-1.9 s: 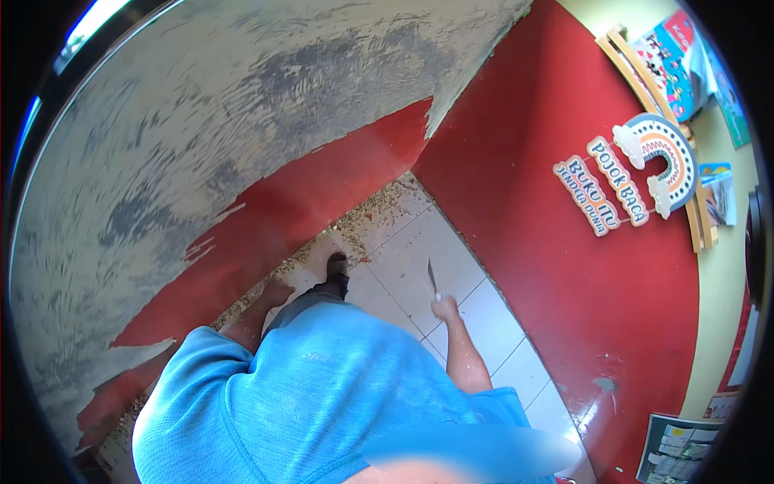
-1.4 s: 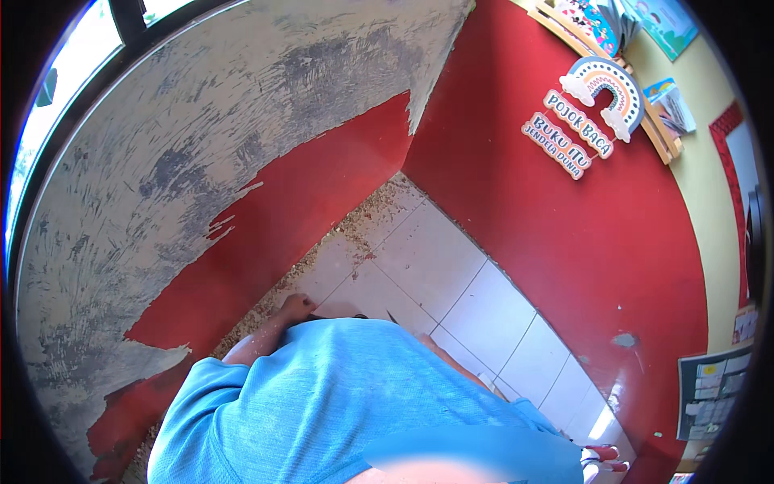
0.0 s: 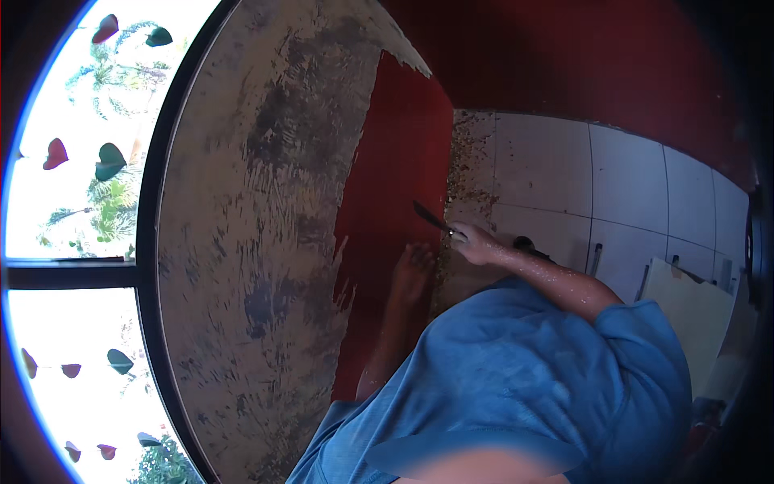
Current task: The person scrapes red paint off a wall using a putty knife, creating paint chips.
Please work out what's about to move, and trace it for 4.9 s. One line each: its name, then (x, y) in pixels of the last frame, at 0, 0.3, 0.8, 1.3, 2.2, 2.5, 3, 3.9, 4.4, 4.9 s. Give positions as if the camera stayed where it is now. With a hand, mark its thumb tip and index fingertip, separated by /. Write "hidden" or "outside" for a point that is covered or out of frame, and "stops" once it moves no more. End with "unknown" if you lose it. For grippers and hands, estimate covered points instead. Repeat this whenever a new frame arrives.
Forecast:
metal putty knife with pale handle: (439, 224) (422, 161) (377, 117) (379, 113) (381, 106) (383, 95) (379, 90) (382, 95) (383, 95) (385, 85)
left hand: (405, 244)/(419, 243) (384, 155)/(405, 151) (373, 122)/(387, 119) (375, 116)/(381, 116) (381, 106)/(383, 108) (381, 96)/(385, 98) (379, 95)/(382, 96) (381, 96)/(385, 97) (383, 96)/(386, 96) (382, 89)/(386, 89)
right hand: (457, 243)/(450, 227) (433, 180)/(426, 159) (393, 137)/(388, 119) (399, 124)/(391, 114) (402, 119)/(393, 112) (405, 110)/(395, 103) (401, 104)/(392, 95) stops

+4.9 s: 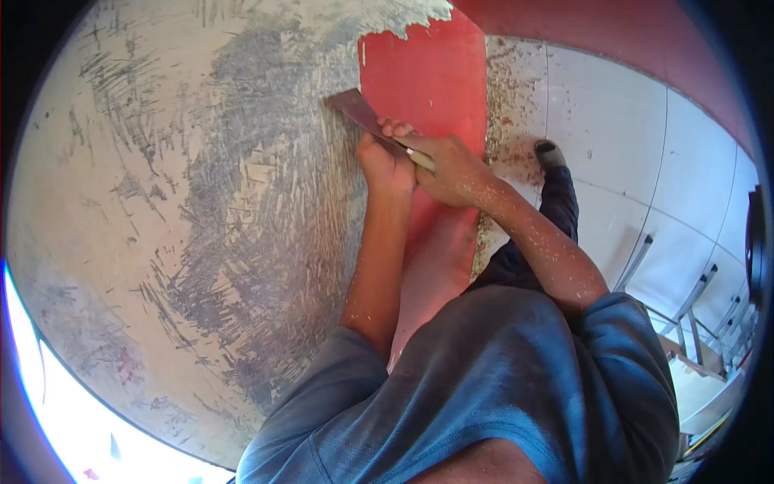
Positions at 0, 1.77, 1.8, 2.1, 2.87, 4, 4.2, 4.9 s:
metal putty knife with pale handle: (376, 127) (577, 171) (595, 196) (591, 228) (571, 310) (506, 373) (533, 366) (541, 364)
left hand: (373, 130)/(381, 131) (496, 194)/(495, 188) (497, 225)/(498, 216) (457, 299)/(459, 295) (512, 349)/(510, 342) outside outside outside
right hand: (425, 172)/(401, 145) (573, 184)/(578, 171) (591, 214)/(596, 208) (654, 290)/(659, 291) (571, 315)/(572, 304) (520, 385)/(520, 376) (543, 377)/(546, 369) (547, 379)/(552, 370)

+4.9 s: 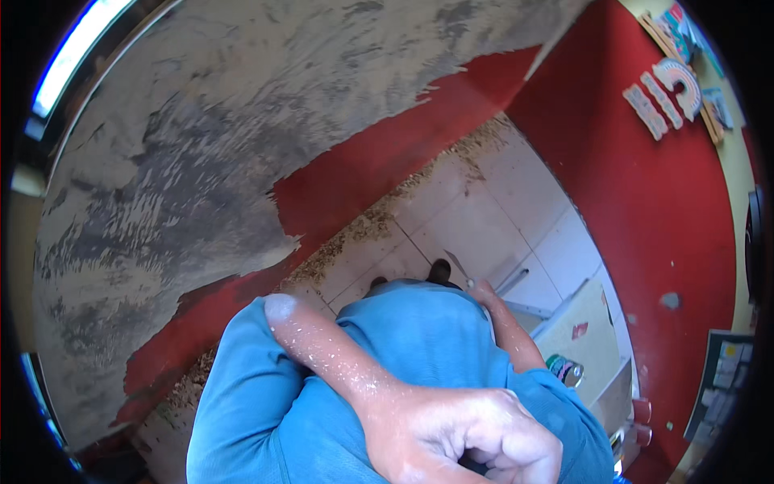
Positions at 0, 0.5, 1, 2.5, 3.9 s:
metal putty knife with pale handle: (462, 271) (462, 277) (466, 264) (507, 225) (497, 98)
left hand: outside (361, 260)/(362, 260) (372, 274)/(369, 273) (395, 240)/(386, 248) (482, 93)/(489, 109)
right hand: (463, 295)/(466, 290) (459, 296)/(464, 292) (468, 282)/(469, 280) (515, 241)/(513, 238) (497, 115)/(497, 114)

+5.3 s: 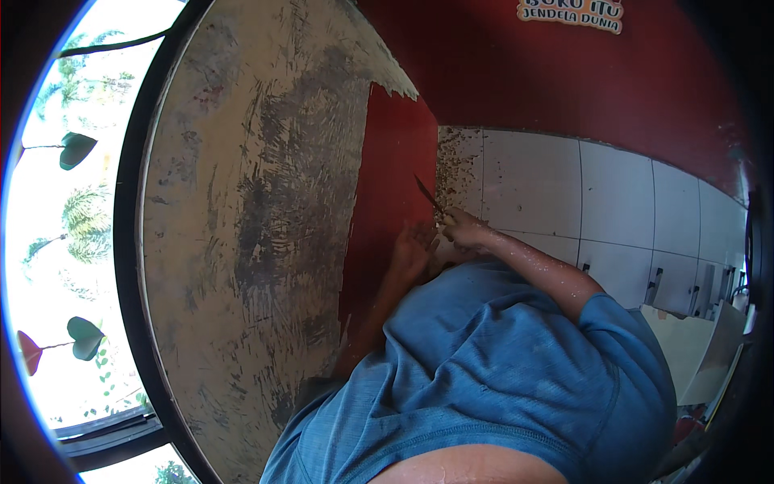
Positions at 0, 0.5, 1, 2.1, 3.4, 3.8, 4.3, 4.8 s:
metal putty knife with pale handle: (433, 201) (380, 228) (372, 240) (372, 220) (389, 220) (416, 188) (423, 167) (423, 113)
left hand: (406, 219)/(424, 220) (375, 225)/(386, 224) (373, 240)/(377, 245) (374, 229)/(377, 232) (382, 219)/(395, 222) (389, 217)/(398, 218) (283, 239)/(270, 235) (206, 248)/(189, 250)
right hand: (444, 231)/(443, 225) (391, 247)/(394, 231) (390, 272)/(388, 259) (392, 256)/(389, 242) (408, 246)/(405, 225) (424, 208)/(422, 204) (425, 178)/(423, 175) (419, 115)/(421, 119)

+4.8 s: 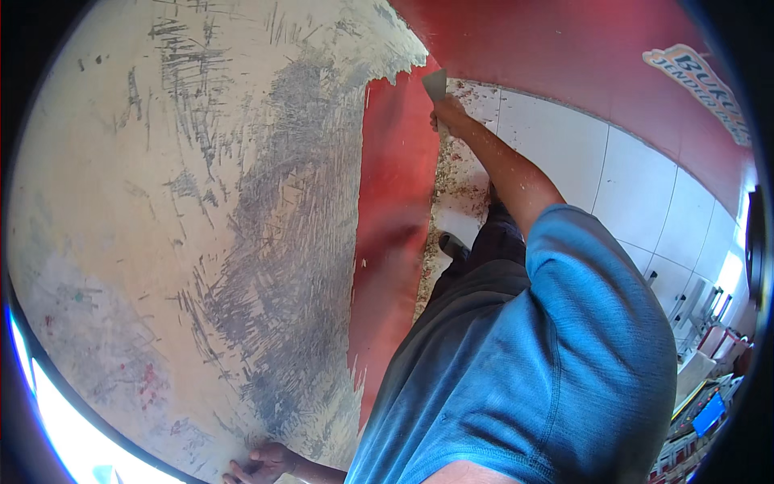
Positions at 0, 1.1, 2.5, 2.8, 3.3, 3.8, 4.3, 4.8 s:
metal putty knife with pale handle: (437, 94) (396, 278) (504, 340) (517, 366) (452, 403) (501, 415) (426, 424) (365, 433)
left hand: (246, 444)/(226, 438) outside/(267, 479) (434, 397)/(433, 393) (420, 395)/(418, 392) (404, 403)/(402, 398) (390, 415)/(391, 413) (398, 428)/(404, 424) (362, 428)/(366, 433)
right hand: (431, 98)/(433, 102) (400, 290)/(401, 285) (523, 351)/(525, 344) (515, 376)/(518, 372) (463, 414)/(462, 407) (498, 422)/(496, 420) (425, 431)/(427, 426) (377, 442)/(375, 437)

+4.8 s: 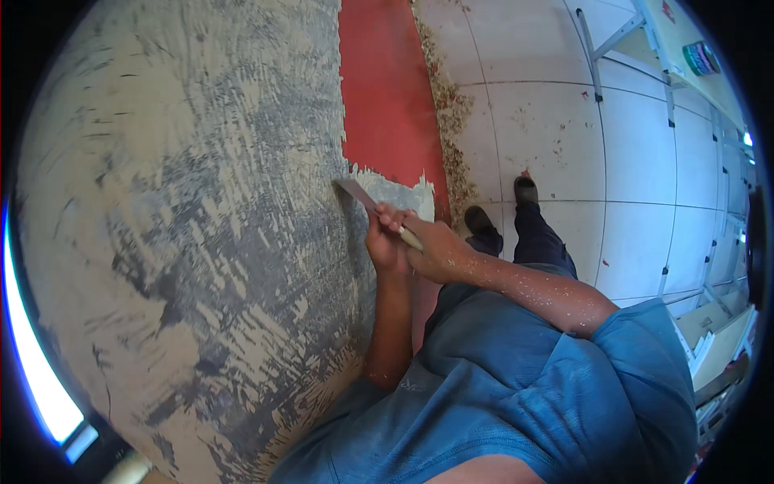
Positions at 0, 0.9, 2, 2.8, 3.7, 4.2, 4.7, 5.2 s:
metal putty knife with pale handle: (375, 209) (376, 203) (384, 200) (380, 187) (376, 199) (375, 199) (376, 192) (372, 191)
left hand: (366, 208)/(379, 211) (379, 205)/(382, 208) (377, 198)/(386, 201) (379, 184)/(385, 187) (378, 203)/(382, 206) (372, 202)/(384, 206) (367, 193)/(382, 193) (370, 190)/(379, 193)
right hand: (415, 244)/(407, 227) (419, 239)/(414, 226) (419, 234)/(411, 221) (424, 222)/(418, 213) (421, 240)/(416, 231) (425, 238)/(419, 229) (427, 230)/(419, 223) (423, 228)/(418, 220)

